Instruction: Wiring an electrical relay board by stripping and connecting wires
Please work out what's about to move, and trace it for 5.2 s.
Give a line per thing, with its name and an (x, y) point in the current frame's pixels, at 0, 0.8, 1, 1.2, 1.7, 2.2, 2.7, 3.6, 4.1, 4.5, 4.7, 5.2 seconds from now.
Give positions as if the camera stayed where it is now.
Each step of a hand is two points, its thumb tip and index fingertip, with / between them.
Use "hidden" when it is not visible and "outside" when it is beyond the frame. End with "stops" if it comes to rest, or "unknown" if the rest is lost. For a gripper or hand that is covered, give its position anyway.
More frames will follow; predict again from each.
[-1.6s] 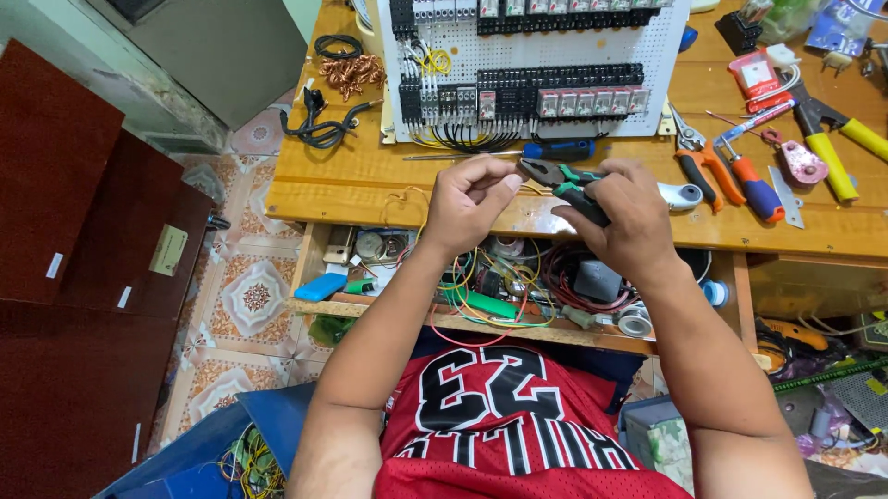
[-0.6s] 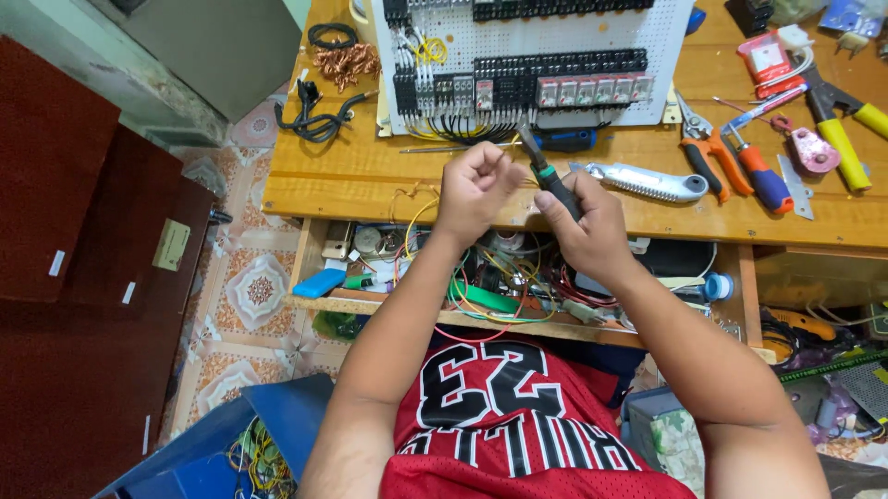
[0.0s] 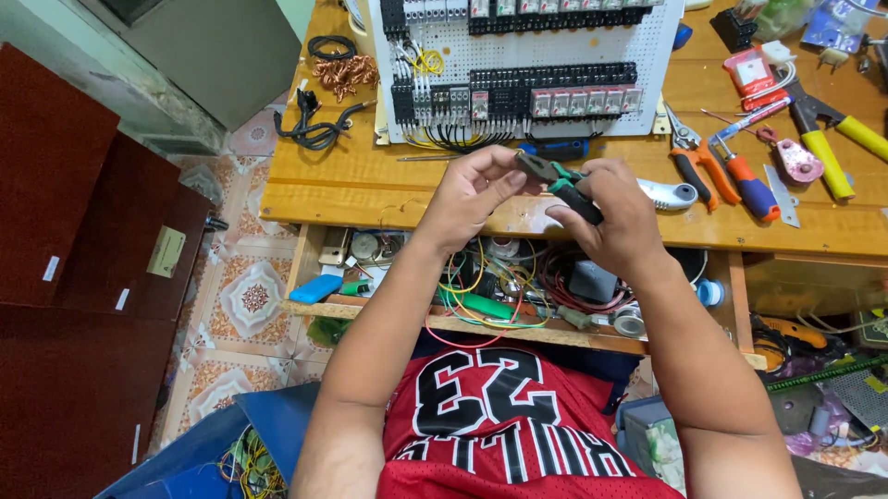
green and black pliers: (562, 180) (568, 176) (555, 181) (554, 179) (551, 179) (560, 174) (565, 166) (709, 237) (758, 276) (786, 292) (829, 322) (847, 346)
long yellow wire: (479, 256) (469, 258) (420, 223) (418, 225) (419, 219) (424, 202) (425, 169) (548, 184) (621, 213) (616, 244) (658, 246) (696, 247)
left hand: (526, 174)/(531, 164) (546, 193)/(525, 182) (549, 175)/(500, 187) (551, 169)/(501, 189) (552, 167)/(502, 191) (535, 150)/(536, 158) (522, 144)/(525, 137) (726, 217)/(665, 223) (780, 271)/(710, 275) (791, 262)/(806, 274) (816, 289)/(835, 302) (802, 314)/(808, 325)
right hand: (555, 207)/(579, 197) (560, 200)/(587, 190) (549, 204)/(571, 207) (549, 198)/(565, 211) (548, 189)/(543, 213) (549, 199)/(575, 196) (555, 189)/(579, 194) (689, 245)/(683, 264) (757, 294)/(730, 319) (768, 303)/(765, 322) (803, 328)/(804, 350) (818, 353)/(848, 374)

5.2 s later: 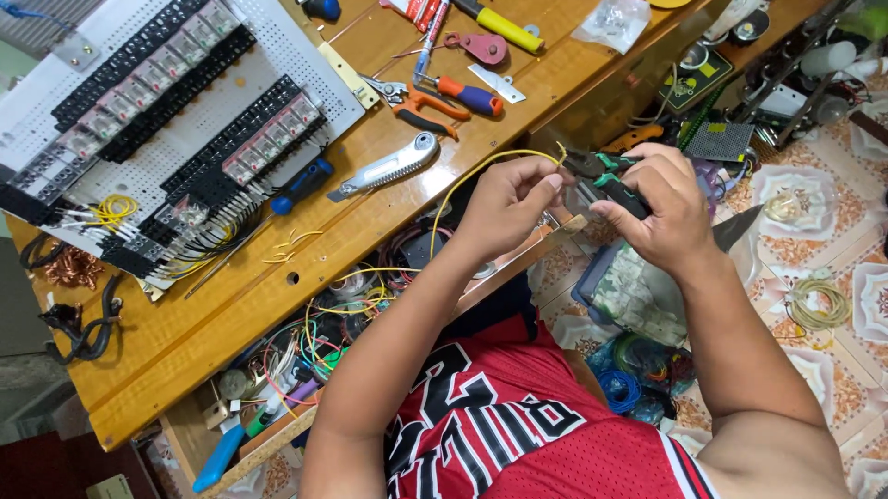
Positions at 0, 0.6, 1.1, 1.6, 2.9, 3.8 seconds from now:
green and black pliers: (608, 175) (616, 174) (606, 181) (579, 184) (570, 171) (586, 164)
long yellow wire: (455, 187) (459, 187) (456, 182) (450, 193) (431, 128) (447, 126)
left hand: (560, 179)/(570, 183) (570, 182)/(575, 198) (602, 189)/(558, 188) (582, 173)/(534, 196) (515, 158)/(527, 154) (517, 169)/(514, 192)
right hand: (595, 197)/(625, 195) (602, 212)/(639, 187) (593, 202)/(614, 205) (574, 197)/(568, 222) (563, 192)/(578, 188) (563, 196)/(602, 179)

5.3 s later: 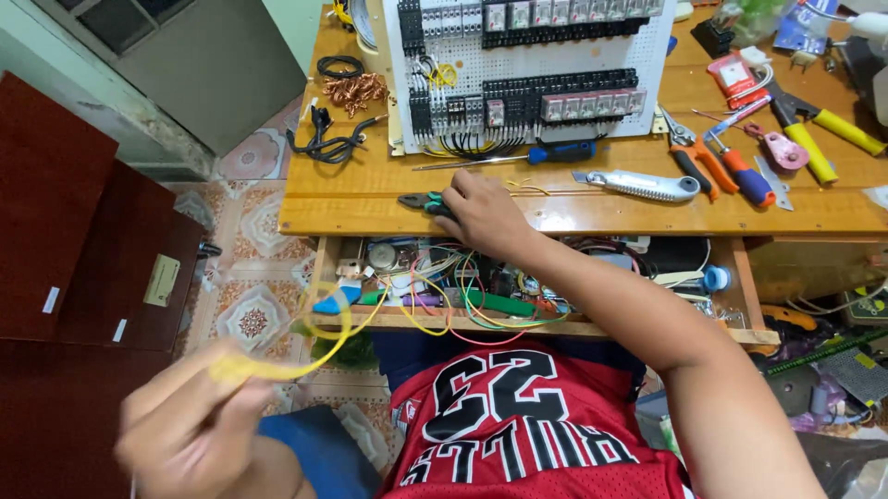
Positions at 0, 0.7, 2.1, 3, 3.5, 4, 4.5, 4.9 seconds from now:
long yellow wire: (326, 353) (558, 249) (641, 271) (724, 290) (696, 260) (717, 278) (785, 267) (777, 249)
left hand: (267, 376)/(282, 368) (471, 217)/(475, 229) (554, 220)/(545, 226) (739, 212)/(740, 240) (734, 173)/(735, 200) (763, 160)/(760, 188) (793, 193)/(760, 200) (765, 252)/(760, 243)
right hand: (435, 221)/(452, 201) (649, 269)/(655, 291) (858, 302)/(838, 311) (716, 277)/(704, 294) (690, 267)/(683, 282) (710, 311)/(703, 332) (809, 288)/(783, 290) (845, 236)/(818, 256)

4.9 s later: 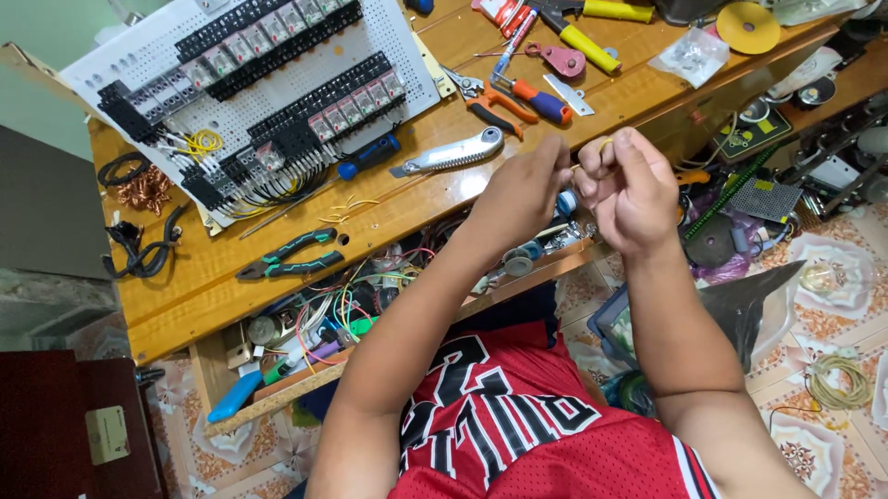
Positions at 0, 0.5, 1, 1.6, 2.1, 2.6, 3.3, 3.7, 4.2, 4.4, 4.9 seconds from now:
long yellow wire: (577, 168) (605, 197) (555, 230) (494, 227) (480, 211) (466, 212) (467, 189) (469, 192) (537, 207) (535, 207) (561, 192)
left hand: (571, 175)/(564, 167) (584, 232)/(570, 237) (508, 226)/(507, 221) (482, 219)/(482, 217) (463, 211)/(468, 208) (453, 221)/(466, 217) (468, 224)/(477, 222) (481, 238)/(471, 233) (472, 230)/(483, 217) (476, 232)/(485, 219) (480, 222)/(489, 211)
right hand: (619, 133)/(609, 160) (767, 97)/(749, 115) (533, 123)/(539, 147) (366, 207)/(354, 187) (493, 210)/(489, 209) (470, 201)/(468, 205) (472, 222)/(463, 214) (486, 230)/(480, 228) (383, 262)/(376, 242) (315, 264)/(313, 254) (309, 270)/(299, 249)

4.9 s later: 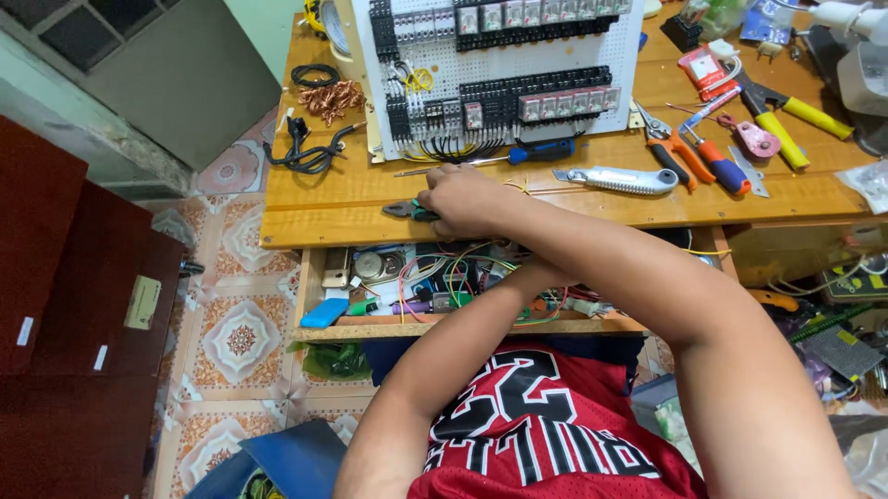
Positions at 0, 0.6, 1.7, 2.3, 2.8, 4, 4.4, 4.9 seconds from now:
green and black pliers: (420, 211) (766, 215) (781, 292) (859, 273) (569, 189) (811, 232) (865, 266) (836, 252)
long yellow wire: (705, 252) (691, 210) (783, 241) (763, 258) hidden (731, 246) (786, 266) (769, 245)
left hand: (607, 249)/(617, 243) (643, 221)/(655, 219) (800, 278)/(765, 261) (765, 271)/(737, 264) (639, 256)/(621, 253) (726, 240)/(719, 244) (776, 267)/(784, 275) (752, 239)/(764, 244)
right hand: (436, 226)/(434, 204) (775, 236)/(775, 245) (779, 309)/(776, 317) (851, 291)/(839, 300) (580, 212)/(596, 193) (746, 256)/(775, 234) (790, 267)/(833, 243) (791, 263)/(817, 255)

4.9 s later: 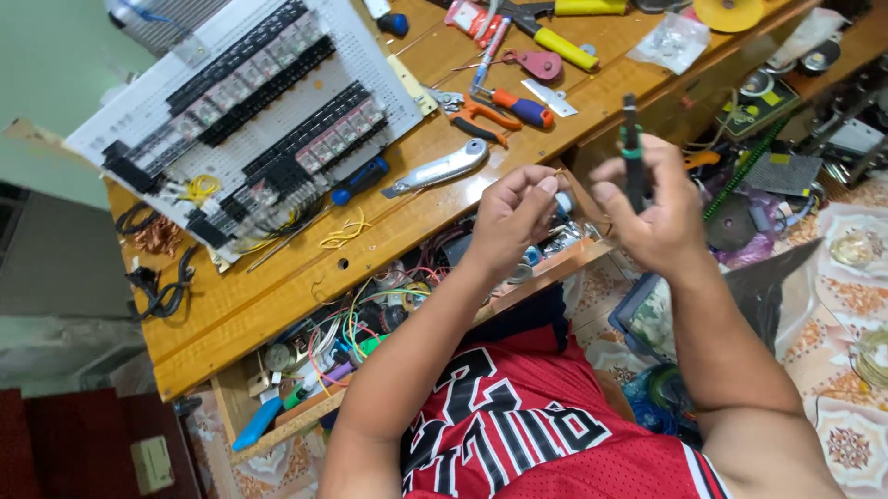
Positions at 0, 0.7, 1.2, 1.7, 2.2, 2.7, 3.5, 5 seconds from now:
green and black pliers: (633, 155) (619, 199) (618, 191) (614, 177) (391, 213) (395, 194) (484, 107) (617, 199)
long yellow wire: (572, 180) (590, 197) (578, 167) (583, 199) hidden hidden (526, 243) (583, 160)
left hand: (554, 183)/(568, 180) (577, 186)/(578, 190) (601, 178)/(549, 194) (570, 187)/(543, 196) (484, 223)/(479, 232) (480, 234)/(489, 224) (484, 249)/(494, 247) (566, 185)/(574, 168)
right hand: (603, 184)/(621, 165) (617, 222)/(636, 211) (614, 207)/(617, 226) (610, 189)/(612, 207) (407, 229)/(419, 207) (417, 196)/(408, 190) (490, 127)/(515, 118) (597, 227)/(625, 221)

